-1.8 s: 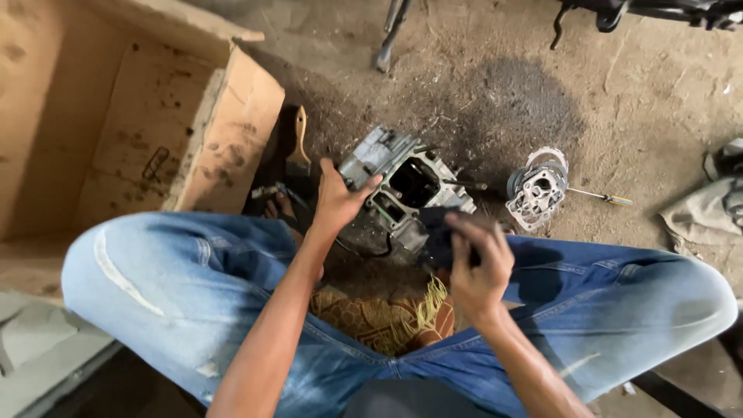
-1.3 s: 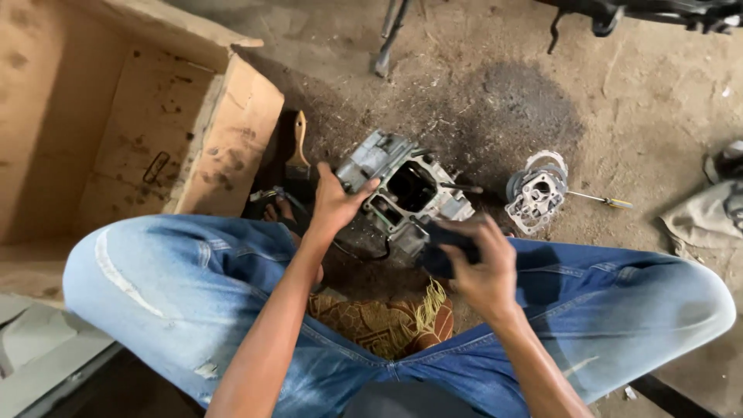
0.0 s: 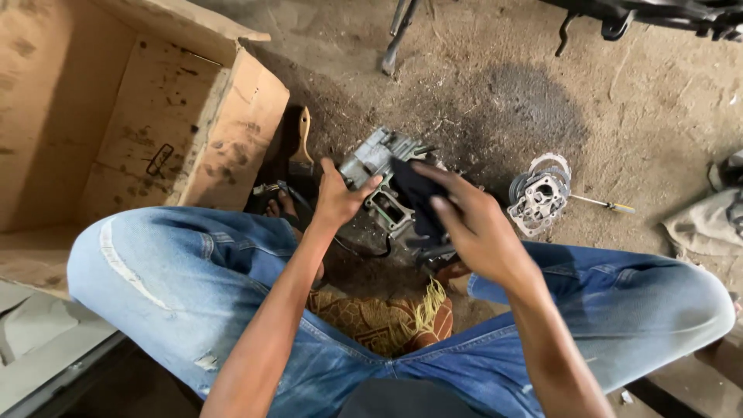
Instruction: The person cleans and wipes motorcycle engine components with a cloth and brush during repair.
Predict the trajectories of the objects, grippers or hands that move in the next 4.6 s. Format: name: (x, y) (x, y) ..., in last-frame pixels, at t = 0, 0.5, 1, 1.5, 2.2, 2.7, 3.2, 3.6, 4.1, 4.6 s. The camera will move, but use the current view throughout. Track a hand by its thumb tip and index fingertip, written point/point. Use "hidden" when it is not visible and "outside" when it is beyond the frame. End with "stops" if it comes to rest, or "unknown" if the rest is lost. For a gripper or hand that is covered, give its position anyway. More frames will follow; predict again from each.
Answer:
silver engine crankcase: (398, 190) (406, 186) (417, 195) (418, 197) (414, 197) (417, 202) (419, 197) stops
dark cloth: (421, 200) (454, 224) (385, 213) (381, 217) (411, 283) (373, 223) (378, 210) (378, 205) (381, 215) (370, 195)
left hand: (380, 181)/(341, 166) (382, 179)/(329, 156) (382, 183)/(342, 167) (380, 187)/(345, 171) (384, 183)/(344, 171) (387, 188)/(348, 171) (383, 185)/(348, 173) (380, 190)/(346, 173) (386, 185)/(348, 171) (332, 159)/(353, 175)
right hand: (436, 201)/(418, 165) (480, 232)/(472, 198) (397, 211)/(412, 179) (406, 217)/(411, 189) (435, 291)/(434, 267) (368, 226)/(382, 208) (381, 246)/(384, 208) (382, 249)/(380, 205) (390, 248)/(395, 204) (367, 239)/(379, 191)

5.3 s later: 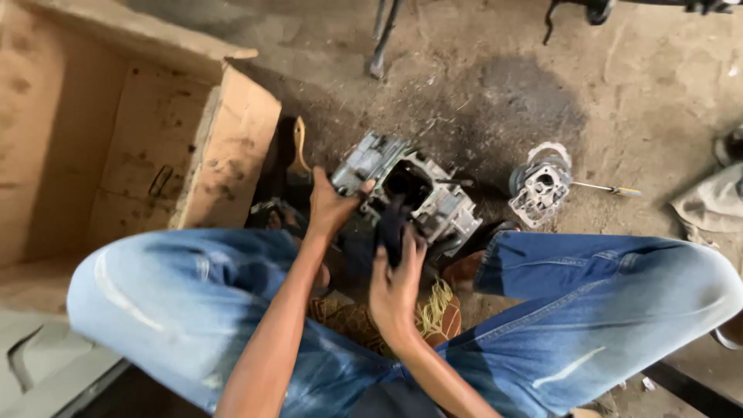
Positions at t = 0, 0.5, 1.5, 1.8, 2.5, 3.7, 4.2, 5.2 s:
silver engine crankcase: (410, 194) (411, 195) (407, 193) (411, 200) (405, 199) (396, 191) (390, 196) (376, 192)
dark cloth: (385, 233) (361, 221) (370, 224) (399, 236) (400, 241) (385, 236) (357, 230) (434, 212)
left hand: (369, 184)/(329, 176) (355, 190)/(328, 175) (367, 184)/(328, 172) (379, 192)/(339, 180) (366, 185)/(332, 173) (345, 175)/(314, 159) (330, 178)/(309, 172) (316, 174)/(306, 178)
right hand: (380, 249)/(397, 225) (368, 209)/(366, 190) (392, 264)/(381, 215) (433, 285)/(403, 239) (408, 284)/(388, 244) (408, 273)/(393, 241) (375, 243)/(368, 216) (414, 239)/(447, 170)

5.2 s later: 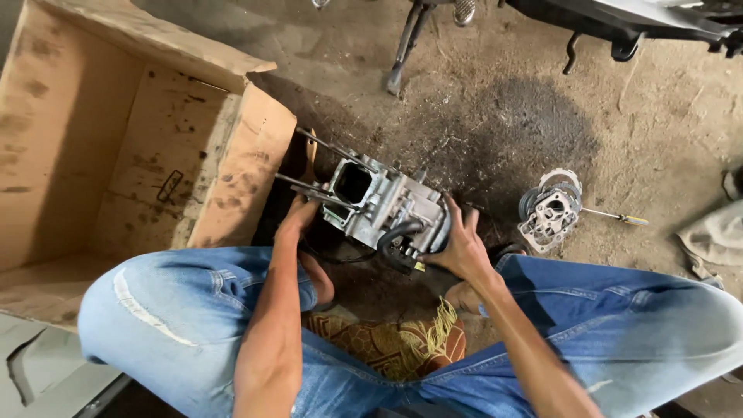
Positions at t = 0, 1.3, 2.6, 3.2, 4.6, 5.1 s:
silver engine crankcase: (383, 207) (396, 195) (402, 182) stops
dark cloth: (441, 230) (426, 184) (394, 212) (366, 231) (369, 220) (379, 232)
left hand: (325, 186)/(312, 189) (345, 182)/(329, 187) (366, 205)/(323, 177) stops
right hand: (421, 256)/(456, 190) (428, 180)/(435, 170) (388, 250)/(376, 219) (376, 249)/(372, 230) (386, 220)/(373, 195) (391, 242)/(373, 223)

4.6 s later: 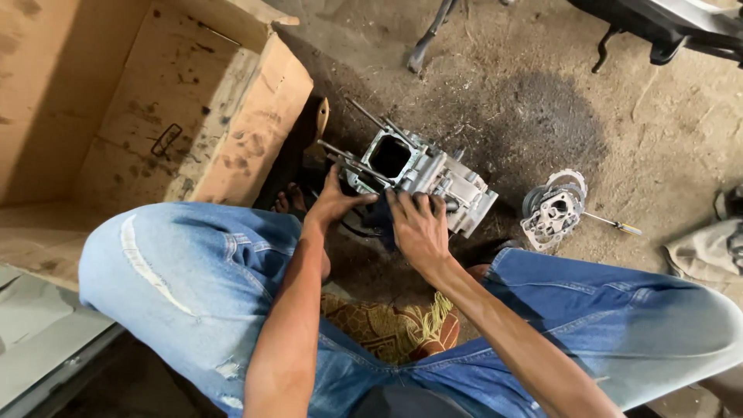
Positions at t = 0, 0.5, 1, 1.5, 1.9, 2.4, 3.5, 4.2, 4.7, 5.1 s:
dark cloth: (383, 217) (392, 231) (389, 214) (386, 205) (394, 194) (392, 190) (417, 149) (430, 141) (432, 138) (422, 154)
left hand: (375, 199)/(340, 158) (375, 199)/(338, 159) (377, 197)/(344, 159) (375, 191)/(346, 156) (390, 193)/(342, 158) (390, 197)/(340, 161) (392, 203)/(343, 158) (398, 195)/(338, 156) stops
right hand: (401, 219)/(390, 191) (403, 242)/(387, 221) (399, 228)/(390, 205) (411, 210)/(400, 189) (407, 193)/(402, 176) (410, 195)/(407, 172) (421, 169)/(420, 158) (433, 172)/(428, 159) (424, 186)/(419, 178) (423, 175)/(418, 162)

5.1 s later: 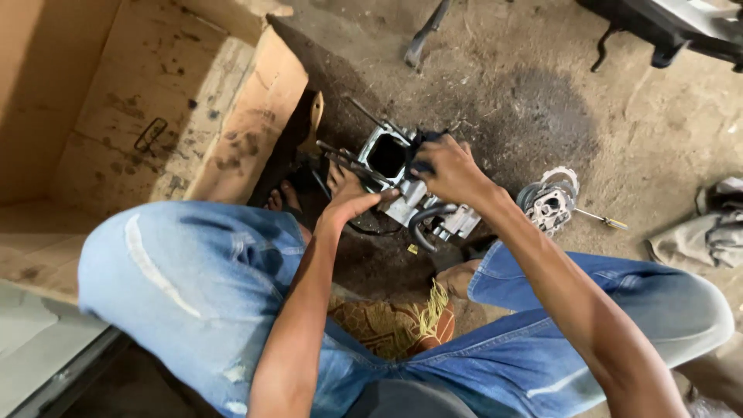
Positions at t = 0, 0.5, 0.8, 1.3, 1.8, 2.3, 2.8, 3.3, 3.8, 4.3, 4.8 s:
dark cloth: (423, 151) (429, 135) (422, 151) (429, 138) (425, 155) (426, 151) (424, 156) (422, 155) (418, 158) (438, 144) (437, 167)
right hand: (423, 172)/(419, 159) (427, 181)/(419, 168) (422, 188)/(417, 170) (445, 162)/(435, 152) (428, 166)/(420, 151) (418, 156)/(426, 145) (421, 171)/(425, 151) (420, 165)/(427, 147) (415, 165)/(427, 146) (433, 155)/(432, 142) (416, 160)/(429, 142)

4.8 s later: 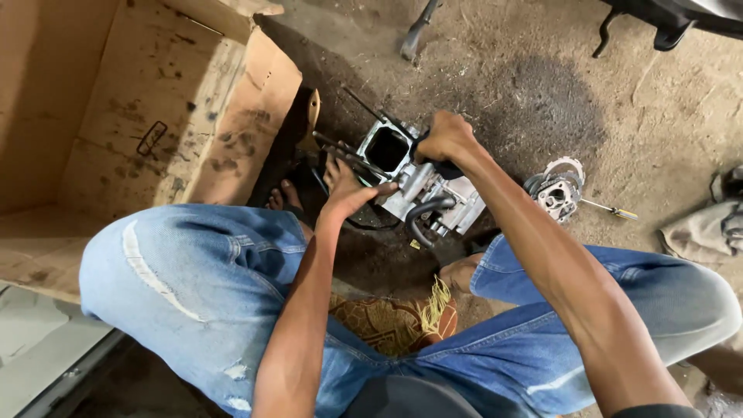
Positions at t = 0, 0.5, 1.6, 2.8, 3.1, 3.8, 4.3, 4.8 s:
dark cloth: (439, 163) (435, 143) (433, 161) (396, 187) (409, 163) (448, 165) (440, 174) (428, 190)
left hand: (394, 189)/(332, 149) (396, 192)/(334, 149) (395, 191)/(331, 148) (389, 206)/(336, 150) (392, 205)/(336, 151) stops
right hand: (418, 157)/(431, 138) (423, 156)/(429, 134) (429, 179)/(423, 160) (402, 206)/(397, 196) (415, 182)/(408, 172) (435, 175)/(440, 164) (428, 172)/(439, 166) (417, 187)/(424, 181)

